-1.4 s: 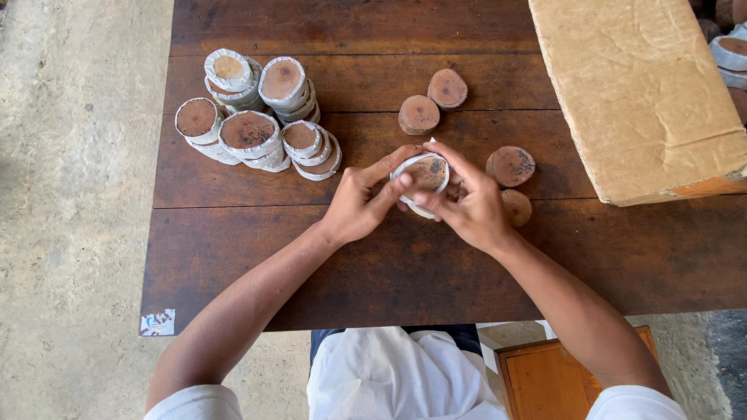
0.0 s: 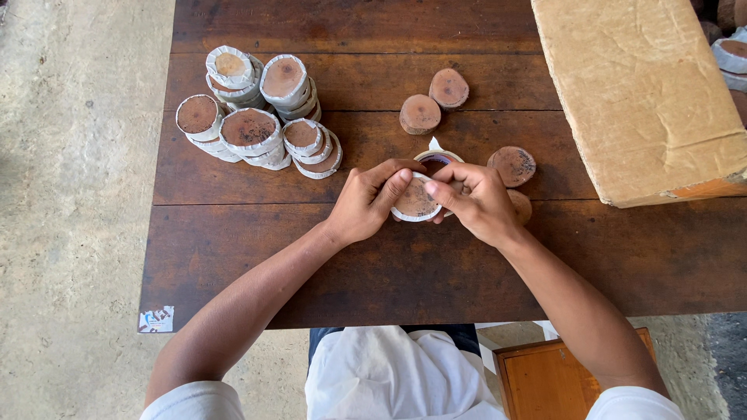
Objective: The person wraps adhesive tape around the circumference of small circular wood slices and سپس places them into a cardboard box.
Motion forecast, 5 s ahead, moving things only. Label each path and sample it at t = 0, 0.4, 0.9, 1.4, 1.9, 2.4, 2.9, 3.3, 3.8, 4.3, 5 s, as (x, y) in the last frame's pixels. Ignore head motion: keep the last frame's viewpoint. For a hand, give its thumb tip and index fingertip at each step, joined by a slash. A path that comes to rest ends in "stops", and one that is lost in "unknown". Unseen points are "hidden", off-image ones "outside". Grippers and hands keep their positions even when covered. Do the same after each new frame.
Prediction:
large tape-rimmed wood slice with dark speckles: (414, 196) (418, 201) (413, 196) (407, 170) (326, 73) (275, 76) stops
round reddish-brown wood slice: (420, 114) (420, 114) (420, 114) (420, 114) (420, 114) (420, 114) (420, 114) (420, 114) (420, 114) (423, 106) (378, 153)
left hand: (408, 170)/(425, 165) (412, 171)/(425, 173) (407, 174)/(416, 168) (382, 152)/(398, 148) (403, 177)/(408, 160) (407, 181)/(413, 170) (409, 179)/(399, 182) (411, 185)/(402, 185) (412, 191)/(416, 179) (393, 162)/(393, 142) (359, 156)/(365, 138)
right hand: (423, 186)/(423, 194) (420, 187)/(421, 203) (422, 179)/(416, 190) (402, 194)/(413, 142) (337, 105)/(325, 40) (303, 83)/(267, 33) (264, 97)/(273, 47) (286, 97)/(283, 37) (421, 145)/(420, 93) (424, 134)/(427, 81) (445, 183)/(438, 147)

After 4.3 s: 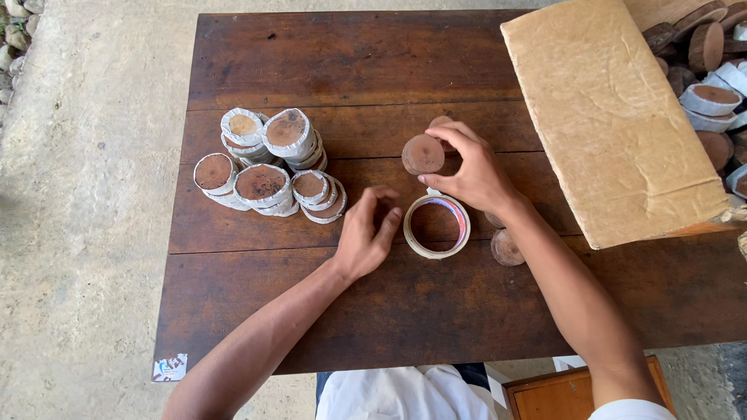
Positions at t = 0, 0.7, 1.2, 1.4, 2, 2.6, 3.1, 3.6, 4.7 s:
roll of white masking tape: (437, 226) (437, 227) (443, 227) (437, 248) (437, 252) (442, 269) (448, 277) (464, 276) (443, 234)
round reddish-brown wood slice: (423, 155) (382, 198) (383, 238) hidden hidden hidden (402, 233) (408, 245) (396, 211)
left hand: (396, 209)/(396, 191) (364, 203)/(370, 185) (395, 207)/(399, 224) (410, 224)/(408, 190) (412, 224)/(417, 220) (411, 222)/(414, 213) (396, 206)/(408, 184) (416, 250)/(435, 215) (400, 218)/(399, 194)
right hand: (425, 181)/(426, 134) (446, 226)/(438, 192) (449, 206)/(450, 193) (435, 227)/(434, 211) (442, 220)/(431, 201) (429, 228)/(416, 227) (428, 221)/(424, 238) (429, 233)/(431, 246) (442, 230)/(448, 214)

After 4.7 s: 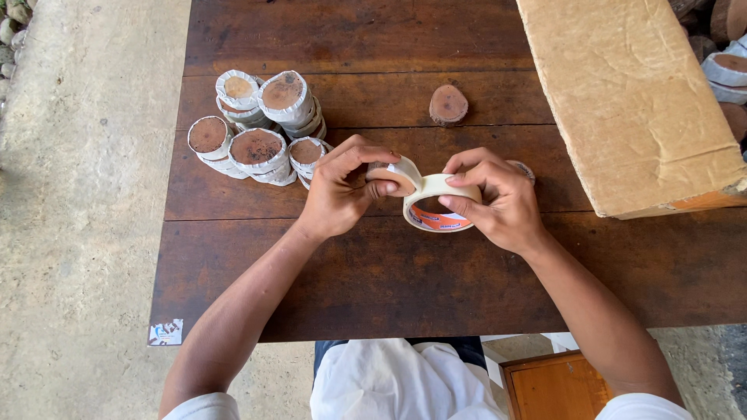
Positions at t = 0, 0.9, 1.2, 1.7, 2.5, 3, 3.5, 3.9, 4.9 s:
roll of white masking tape: (442, 203) (454, 219) (465, 215) (463, 217) (452, 199) (467, 198) (465, 205) (457, 213) (464, 212)
round reddish-brown wood slice: (393, 177) (409, 185) (414, 189) (419, 189) (407, 180) (418, 183) (415, 184) (409, 191) (414, 194)
left hand: (398, 185)/(397, 160) (392, 204)/(423, 156) (407, 217)/(413, 158) (418, 217)/(416, 165) (413, 203)/(394, 150) (420, 212)/(417, 154) (416, 210)/(412, 158) (416, 222)/(401, 173) (404, 226)/(414, 165)
right hand: (441, 200)/(448, 183) (440, 202)/(434, 189) (448, 195)/(446, 180) (449, 204)/(451, 155) (461, 178)/(463, 161) (462, 176)/(461, 156) (456, 181)/(452, 161) (447, 190)/(440, 173) (446, 190)/(439, 175)

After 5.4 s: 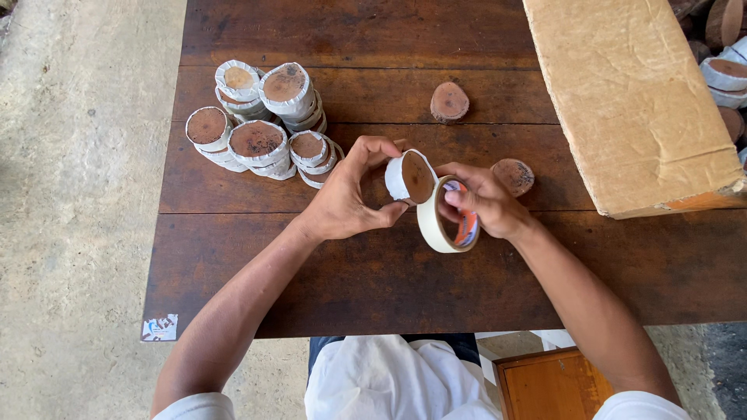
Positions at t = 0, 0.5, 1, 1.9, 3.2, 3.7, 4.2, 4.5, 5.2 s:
roll of white masking tape: (448, 215) (428, 212) (413, 230) (421, 228) (428, 233) stops
round reddish-brown wood slice: (411, 177) (410, 176) (414, 168) (427, 177) (429, 179) (439, 182) (445, 172) (444, 170) (442, 181)
left hand: (406, 210)/(400, 154) (408, 210)/(404, 143) (412, 201)/(403, 145) (427, 208)/(417, 144) (439, 208)/(426, 165) (443, 220)/(431, 171) (437, 226)/(431, 198) (438, 227)/(436, 204) (441, 235)/(433, 186)
right hand: (447, 199)/(424, 179) (408, 239)/(418, 165) (416, 260)/(404, 189) (431, 202)/(424, 155) (437, 214)/(429, 151) (443, 206)/(437, 156) (451, 186)/(446, 146) (449, 187)/(449, 146) (445, 217)/(446, 156)

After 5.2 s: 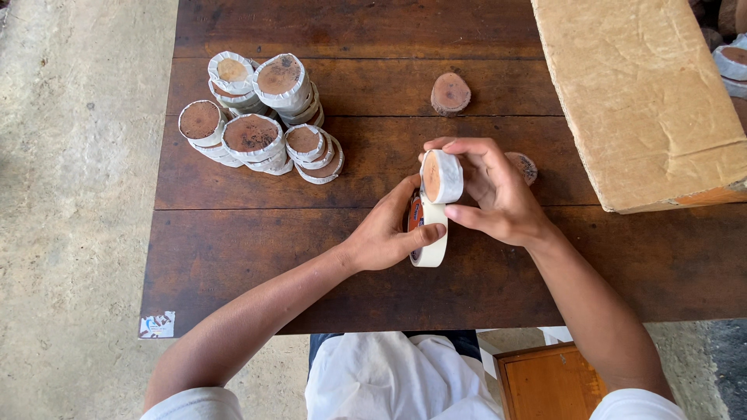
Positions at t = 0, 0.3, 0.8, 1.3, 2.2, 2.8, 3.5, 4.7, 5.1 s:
roll of white masking tape: (427, 229) (429, 227) (428, 226) (431, 227) (397, 201) (387, 201) stops
round reddish-brown wood slice: (441, 176) (448, 172) (444, 169) (447, 171) (444, 183) (440, 191) stops
left hand: (441, 231)/(433, 180) (442, 232)/(431, 180) (445, 242)/(433, 167) (447, 246)/(432, 168) (428, 219)/(426, 158) (420, 220)/(421, 170) (414, 235)/(410, 176) (409, 236)/(413, 179) (408, 234)/(412, 179)
right hand: (444, 214)/(446, 150) (448, 206)/(455, 145) (444, 202)/(460, 151) (455, 200)/(467, 154) (437, 216)/(437, 148) (435, 219)/(421, 164) (418, 217)/(413, 175) (415, 226)/(421, 175) (413, 226)/(423, 174)

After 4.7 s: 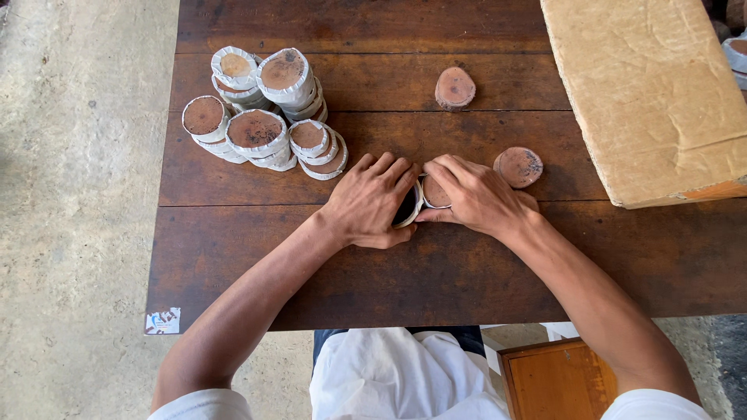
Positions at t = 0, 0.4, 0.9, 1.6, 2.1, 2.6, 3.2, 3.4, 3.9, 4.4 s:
roll of white masking tape: (390, 198) (390, 197) (391, 198) (390, 199) (389, 205) (384, 206) (379, 208) stops
round reddish-brown wood slice: (442, 188) (443, 188) (443, 191) (443, 193) (449, 201) (450, 198) (461, 204) (479, 192) (463, 198) (450, 205)
left hand: (412, 231)/(416, 174) (411, 229)/(415, 173) (411, 229)/(416, 173) (410, 231)/(414, 171) (426, 220)/(415, 196) (417, 201)/(413, 200) (407, 180)/(401, 179) (417, 195)/(415, 194) (423, 203)/(427, 186) (442, 208)/(437, 179)
right hand: (418, 221)/(424, 169) (416, 221)/(427, 168) (416, 222)/(430, 171) (416, 219)/(428, 172) (427, 207)/(429, 193) (420, 201)/(423, 198) (451, 199)/(444, 196) (483, 176)/(461, 173) (502, 167)/(442, 185) (489, 164)/(439, 186)

